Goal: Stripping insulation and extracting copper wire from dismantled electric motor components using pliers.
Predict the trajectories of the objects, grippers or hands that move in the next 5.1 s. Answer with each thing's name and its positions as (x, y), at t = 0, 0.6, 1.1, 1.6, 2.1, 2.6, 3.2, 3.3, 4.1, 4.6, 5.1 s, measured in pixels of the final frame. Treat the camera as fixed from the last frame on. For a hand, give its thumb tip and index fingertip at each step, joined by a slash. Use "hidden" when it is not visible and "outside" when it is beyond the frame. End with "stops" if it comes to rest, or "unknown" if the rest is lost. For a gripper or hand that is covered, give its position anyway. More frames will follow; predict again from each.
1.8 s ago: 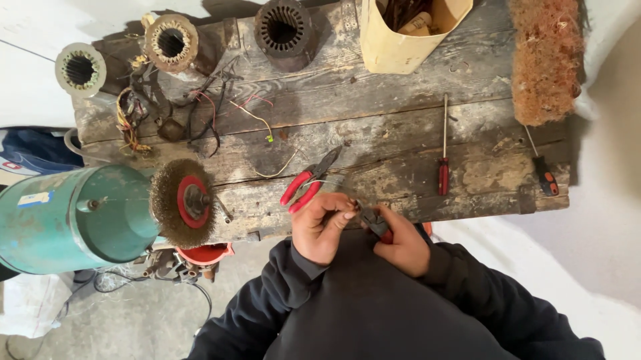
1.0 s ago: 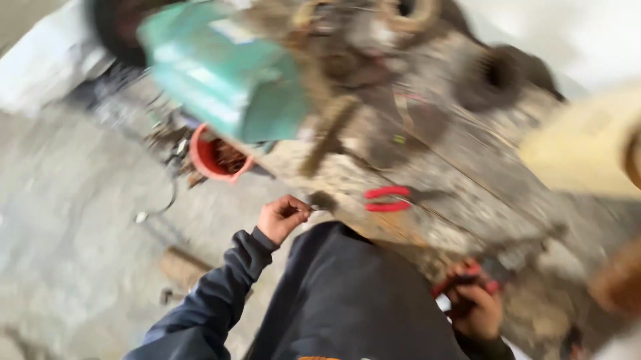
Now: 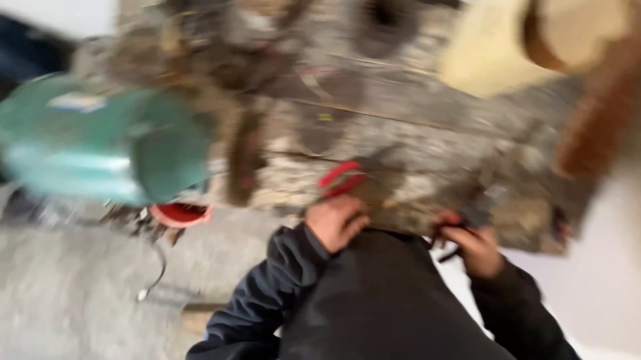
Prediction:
black and red combination pliers: (463, 225) (443, 226) (421, 222) (425, 231) (430, 232) (443, 230) (429, 273) (429, 272) (411, 255) (409, 252) (411, 235)
grey insulated wire piece: (382, 183) (411, 196) (412, 217) (414, 232) (424, 252) (436, 238) (434, 278) (437, 282) (371, 244) (402, 235) (399, 223)
left hand: (362, 223)/(361, 212) (406, 205)/(397, 197) (411, 231)/(397, 220) (415, 238)/(411, 235) (416, 256)/(418, 258) (417, 266)/(407, 256) (413, 336)/(389, 323) (389, 332)/(368, 319) (372, 268)/(383, 262) (394, 238)/(402, 225) (390, 235)/(392, 232)
right hand: (450, 232)/(442, 222) (434, 236)/(439, 211) (415, 233)/(419, 202) (416, 227)/(423, 213) (409, 227)/(424, 208) (421, 234)/(427, 217) (417, 284)/(414, 261) (424, 276)/(429, 254) (408, 266)/(400, 244) (409, 259)/(409, 240) (410, 248)/(411, 221)

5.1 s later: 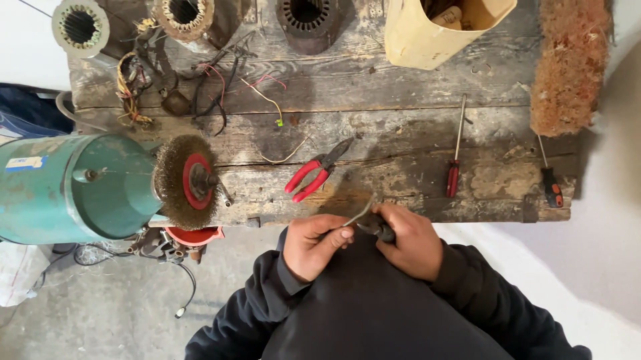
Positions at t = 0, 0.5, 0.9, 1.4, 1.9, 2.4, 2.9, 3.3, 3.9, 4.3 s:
black and red combination pliers: (378, 227) (375, 224) (380, 229) (381, 226) (378, 233) (381, 239) (383, 262) (426, 227) (375, 224) (368, 240)
grey insulated wire piece: (356, 217) (354, 220) (362, 225) (379, 239) (376, 239) (369, 242) (382, 267) (271, 310) (324, 247) (359, 241)
left hand: (347, 230)/(352, 227) (350, 234)/(352, 225) (355, 238)/(353, 228) (360, 246)/(362, 249) (361, 252)/(358, 245) (357, 265)/(351, 261) (350, 316)/(351, 307) (234, 298)/(249, 304) (301, 262)/(314, 261) (345, 255)/(343, 250)
right hand: (379, 240)/(376, 213) (376, 240)/(368, 208) (375, 238)/(372, 216) (368, 229)/(370, 206) (362, 237)/(367, 211) (369, 246)/(369, 225) (362, 287)/(356, 256) (399, 234)/(405, 221) (362, 234)/(360, 209) (351, 251)/(344, 199)

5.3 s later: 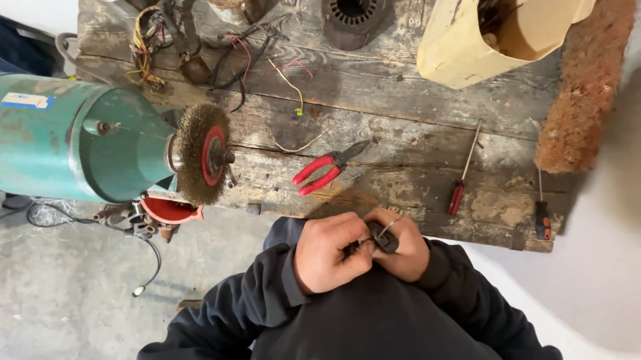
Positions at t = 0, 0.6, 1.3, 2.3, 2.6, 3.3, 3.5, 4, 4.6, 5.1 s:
black and red combination pliers: (384, 238) (398, 244) (424, 204) (413, 195) (413, 188) (421, 209) stops
grey insulated wire piece: (379, 235) (384, 257) (349, 177) (349, 177) hidden hidden hidden (362, 188) (297, 224) (235, 267)
left hand: (371, 252)/(364, 248) (361, 276)/(341, 274) (337, 214)/(337, 207) (349, 177)/(342, 173) (318, 205)/(322, 191) (328, 188)/(329, 185) (330, 182)/(328, 181) (360, 201)/(357, 194) (290, 237)/(295, 227) (200, 250)/(204, 246)
right hand: (363, 250)/(362, 226) (370, 251)/(373, 236) (412, 210)/(420, 194) (403, 206)/(418, 185) (401, 191)/(415, 176) (394, 167)/(397, 162) (407, 191)/(409, 183) (400, 212)/(401, 206) (294, 226)/(299, 220) (233, 268)/(238, 261)

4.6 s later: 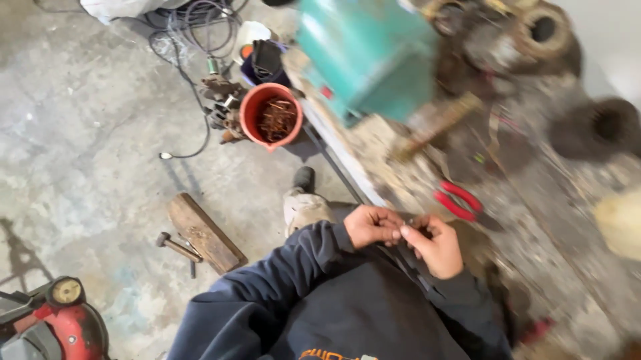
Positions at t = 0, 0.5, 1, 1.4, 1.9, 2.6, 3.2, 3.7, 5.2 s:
black and red combination pliers: (521, 315) (521, 315) (521, 315) (521, 315) (521, 315) (521, 315) (521, 315) (556, 340) (525, 324)
grey insulated wire piece: (403, 229) (307, 209) hidden hidden hidden hidden (536, 310) (528, 325) (543, 328)
left hand: (395, 233)/(402, 230) (275, 168)/(279, 168) (235, 88)/(236, 88) (240, 58)/(248, 54) (409, 190)/(414, 183) (563, 346)/(562, 332) (534, 309)/(531, 294) (536, 325)/(528, 324) (551, 336)/(551, 324)
right hand: (408, 229)/(412, 228) (312, 209)/(317, 208) (354, 250)/(361, 251) (353, 222)/(363, 219) (385, 269)/(391, 265) (533, 291)/(546, 280) (563, 324)/(573, 327) (564, 341)/(595, 336) (538, 326)/(572, 316)

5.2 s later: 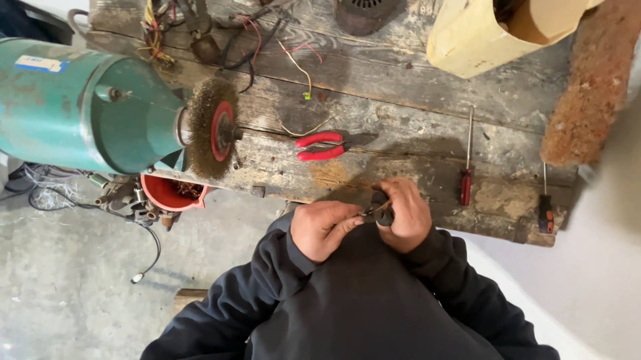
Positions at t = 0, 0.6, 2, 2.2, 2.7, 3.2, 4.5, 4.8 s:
black and red combination pliers: (383, 208) (369, 217) (370, 210) (384, 204) (404, 187) (425, 172) (434, 157) (446, 173)
grey insulated wire piece: (374, 210) (366, 217) (371, 212) (359, 210) (324, 207) (283, 203) hidden hidden
left hand: (359, 222)/(357, 212) (362, 230)/(365, 205) (371, 220)/(370, 220) (343, 237)/(340, 235) (293, 187)/(300, 192) (252, 211)/(265, 209) (211, 211)/(213, 208) (283, 227)/(287, 218)
right hand: (376, 208)/(380, 185) (375, 207)/(379, 195) (394, 203)/(395, 195) (396, 213)/(401, 197) (407, 201)/(410, 172) (415, 193)/(427, 173) (413, 174)/(422, 165) (423, 179)/(444, 174)

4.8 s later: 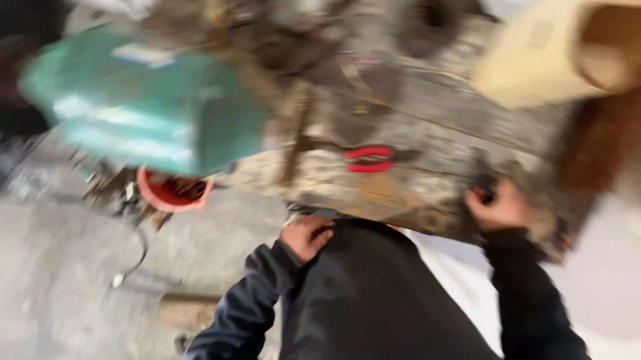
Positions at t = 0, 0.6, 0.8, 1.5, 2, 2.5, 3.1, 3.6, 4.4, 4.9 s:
black and red combination pliers: (485, 187) (470, 186) (468, 184) (497, 177) (497, 177) (497, 177) (490, 178) (462, 234) (446, 231) (457, 235)
red-handled long-nose pliers: (379, 158) (388, 162) (390, 178) stops
cream insulated wire piece: (360, 141) (360, 141) (360, 141) (375, 137) (442, 208) (457, 236) (447, 221) (434, 220) (427, 236) (434, 236)
left hand: (330, 235)/(332, 226) (386, 181)/(391, 149) (388, 194)/(390, 162) (371, 144)/(371, 139) (436, 218)/(432, 210) (456, 261)/(454, 262) (425, 237)/(435, 224) (423, 231)/(427, 243) (428, 247)/(439, 237) (428, 248)/(437, 240)
right hand: (469, 191)/(487, 188) (455, 189)/(465, 186) (457, 188)/(463, 186) (482, 166)/(483, 159) (461, 199)/(457, 192) (477, 227)/(468, 223) (479, 192)/(501, 176) (456, 243)/(453, 222) (447, 244)/(442, 213) (451, 236)/(451, 216)

